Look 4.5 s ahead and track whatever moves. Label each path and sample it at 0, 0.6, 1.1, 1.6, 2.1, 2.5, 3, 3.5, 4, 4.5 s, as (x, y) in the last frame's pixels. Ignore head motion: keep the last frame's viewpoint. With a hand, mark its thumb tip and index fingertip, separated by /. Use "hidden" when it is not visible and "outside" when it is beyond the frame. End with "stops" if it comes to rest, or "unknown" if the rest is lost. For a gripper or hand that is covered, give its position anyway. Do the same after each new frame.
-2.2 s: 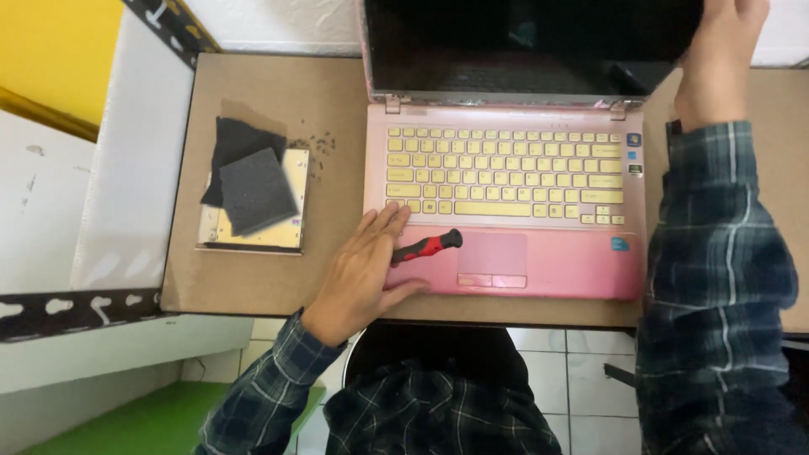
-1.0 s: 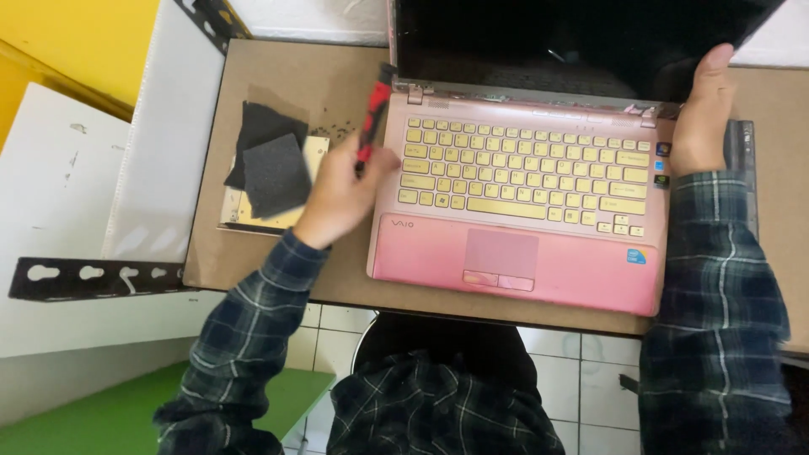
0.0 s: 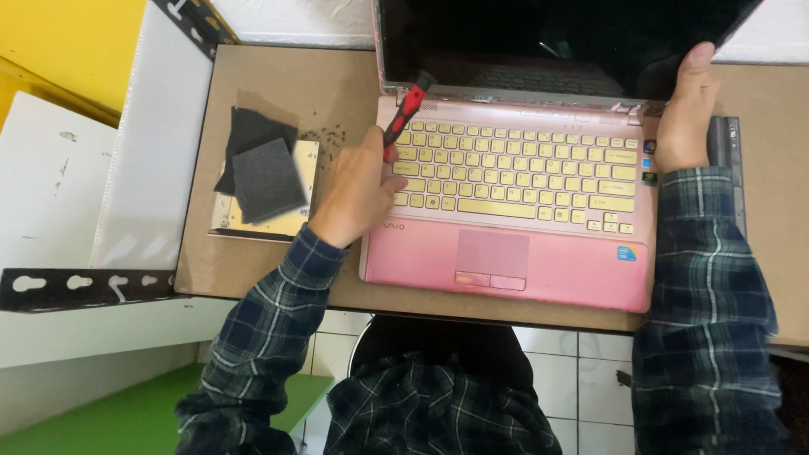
red and black screwdriver: (397, 124) (410, 128) (441, 242) (434, 206) (387, 178) (400, 182) (394, 157) (400, 145) (407, 155) (401, 196)
left hand: (403, 185)/(389, 164) (398, 175)/(393, 161) (427, 175)/(407, 174) (371, 185)/(413, 167) (392, 182)/(383, 146) (393, 185)/(395, 162) (403, 168)/(392, 162) (408, 166)/(394, 165) (412, 170)/(410, 158) (389, 188)/(404, 175)

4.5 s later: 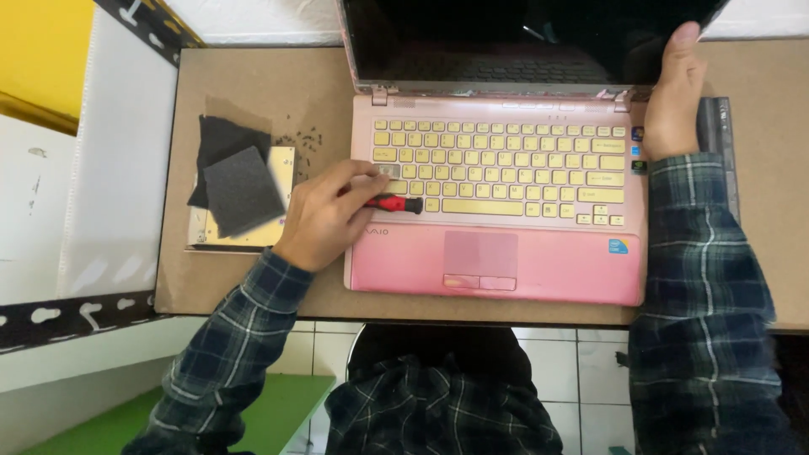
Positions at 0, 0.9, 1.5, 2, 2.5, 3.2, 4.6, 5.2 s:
red and black screwdriver: (382, 202) (374, 150) (371, 140) (371, 167) (395, 182) (401, 187) (275, 132) (284, 130)
left hand: (369, 194)/(384, 181) (394, 170)/(382, 174) (391, 156)/(381, 159) (392, 188)/(392, 167) (378, 168)/(373, 179) (382, 175)/(383, 180) (271, 125)/(270, 110) (306, 135)/(283, 105)
right hand: (690, 38)/(666, 44) (692, 37)/(662, 51) (691, 40)/(666, 48) (694, 39)/(670, 43) (692, 42)/(665, 48) (692, 41)/(668, 50) (670, 59)/(716, 26) (397, 136)/(393, 135)

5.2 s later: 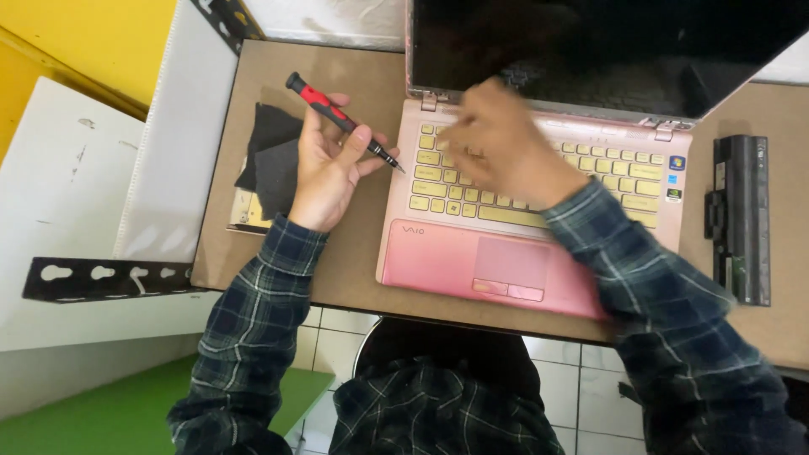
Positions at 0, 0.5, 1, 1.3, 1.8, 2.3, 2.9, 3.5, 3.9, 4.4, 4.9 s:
red and black screwdriver: (345, 123) (352, 132) (360, 136) (362, 138) (366, 137) (367, 182) (369, 186) (394, 154) (405, 162) (403, 156) (410, 206)
left hand: (366, 129)/(347, 100) (375, 132)/(348, 115) (383, 135)/(359, 127) (384, 133)/(366, 130) (384, 128)/(367, 129) (406, 183)/(372, 170) (411, 187)/(380, 177) (402, 166)/(410, 151) (414, 172)/(415, 158) (414, 167)/(413, 155) (405, 203)/(430, 176)
right hand: (452, 139)/(448, 138) (420, 183)/(418, 169) (424, 180)/(418, 170) (430, 178)/(422, 169) (425, 175)/(423, 166) (422, 170)/(427, 168) (437, 174)/(432, 166) (438, 164)/(433, 162) (440, 162)/(441, 162) (437, 160)/(440, 162) (437, 162)/(432, 156)

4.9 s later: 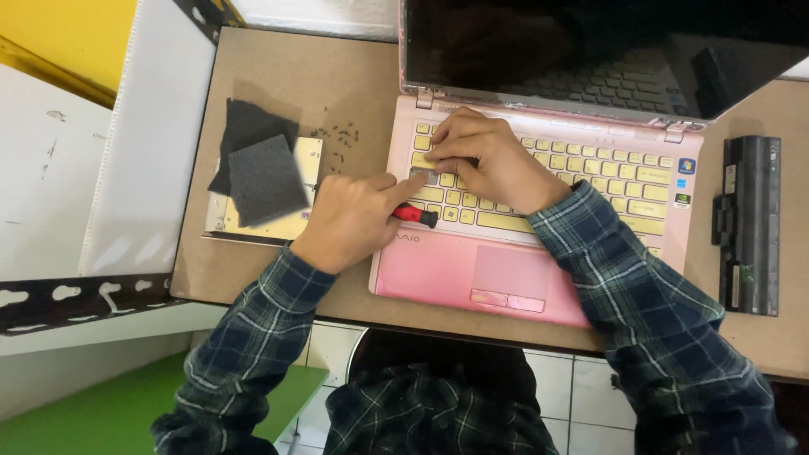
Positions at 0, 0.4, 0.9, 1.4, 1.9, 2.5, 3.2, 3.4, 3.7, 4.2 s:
red and black screwdriver: (402, 212) (407, 214) (396, 210) (403, 215) (405, 216) (407, 217) (413, 213) (401, 203) (408, 167) (415, 150)
yellow keycap: (423, 162) (424, 162) (423, 177) (422, 182) (426, 180) (425, 180) (422, 176) hidden hidden hidden
left hand: (396, 209)/(423, 181) (396, 208)/(425, 183) (393, 204)/(414, 185) (391, 206)/(416, 179) (388, 207)/(419, 179) (392, 210)/(427, 184) (400, 222)/(428, 187) (400, 217)/(425, 183) (413, 180)/(424, 159) (423, 170)/(422, 149)
right hand: (431, 165)/(426, 160) (431, 167)/(425, 160) (434, 195)/(435, 185) (448, 202)/(433, 183) (450, 199)/(438, 187) (451, 194)/(445, 185) (466, 180)/(454, 169) (461, 184)/(451, 170) (458, 187)/(454, 175) (462, 184)/(451, 164)

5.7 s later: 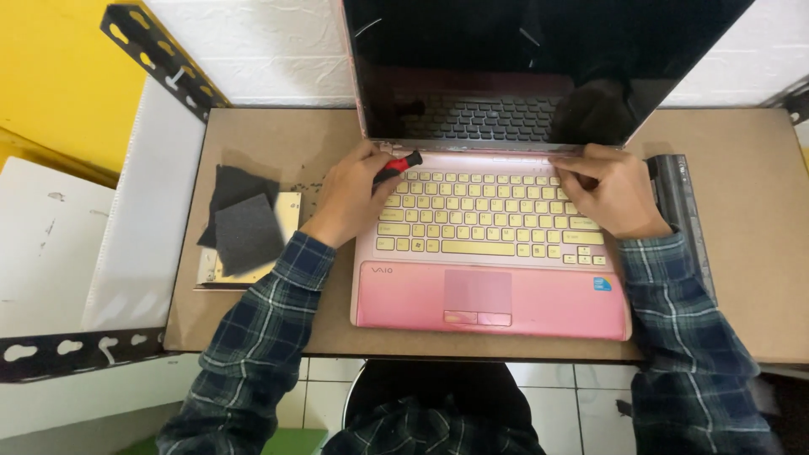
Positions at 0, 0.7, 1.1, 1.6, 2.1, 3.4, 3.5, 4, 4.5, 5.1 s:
red and black screwdriver: (389, 169) (383, 166) (376, 165) (376, 165) (373, 168) (430, 213) (436, 213) (450, 212) (466, 194) (371, 183)
left hand: (397, 183)/(398, 167) (390, 178)/(391, 166) (385, 181)/(386, 163) (382, 179)/(386, 165) (389, 176)/(382, 173) (432, 222)/(442, 186) (437, 222)/(447, 182) (453, 223)/(465, 189) (460, 205)/(475, 175) (378, 193)/(387, 174)
right hand: (559, 173)/(549, 162) (578, 155)/(568, 144) (577, 155)/(568, 148) (578, 156)/(567, 149) (579, 157)/(569, 148) (577, 158)/(565, 152) stops

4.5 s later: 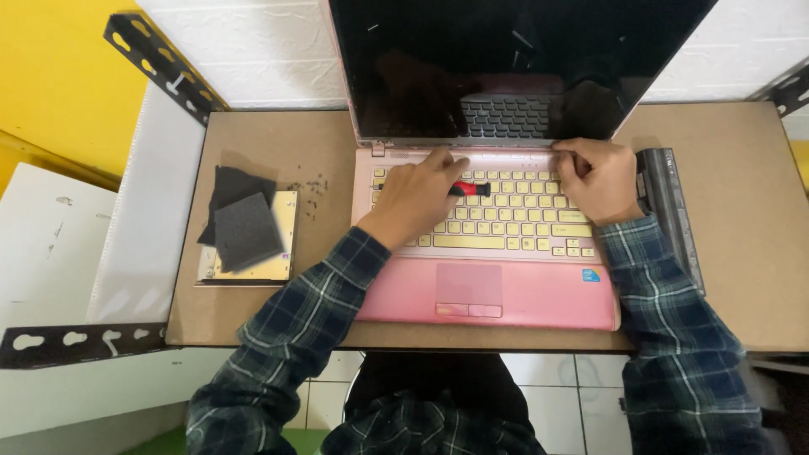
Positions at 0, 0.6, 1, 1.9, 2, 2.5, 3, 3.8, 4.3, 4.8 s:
red and black screwdriver: (455, 188) (364, 179) (367, 164) (313, 126) (316, 128) (319, 129) (328, 133) (316, 144) (353, 162) (382, 170)
left hand: (449, 199)/(463, 170) (371, 189)/(379, 171) (380, 174)/(380, 165) (312, 122)/(309, 107) (318, 124)/(315, 112) (322, 123)/(319, 113) (330, 122)/(322, 117) (317, 132)/(311, 134) (368, 164)/(367, 168) (370, 174)/(374, 170)

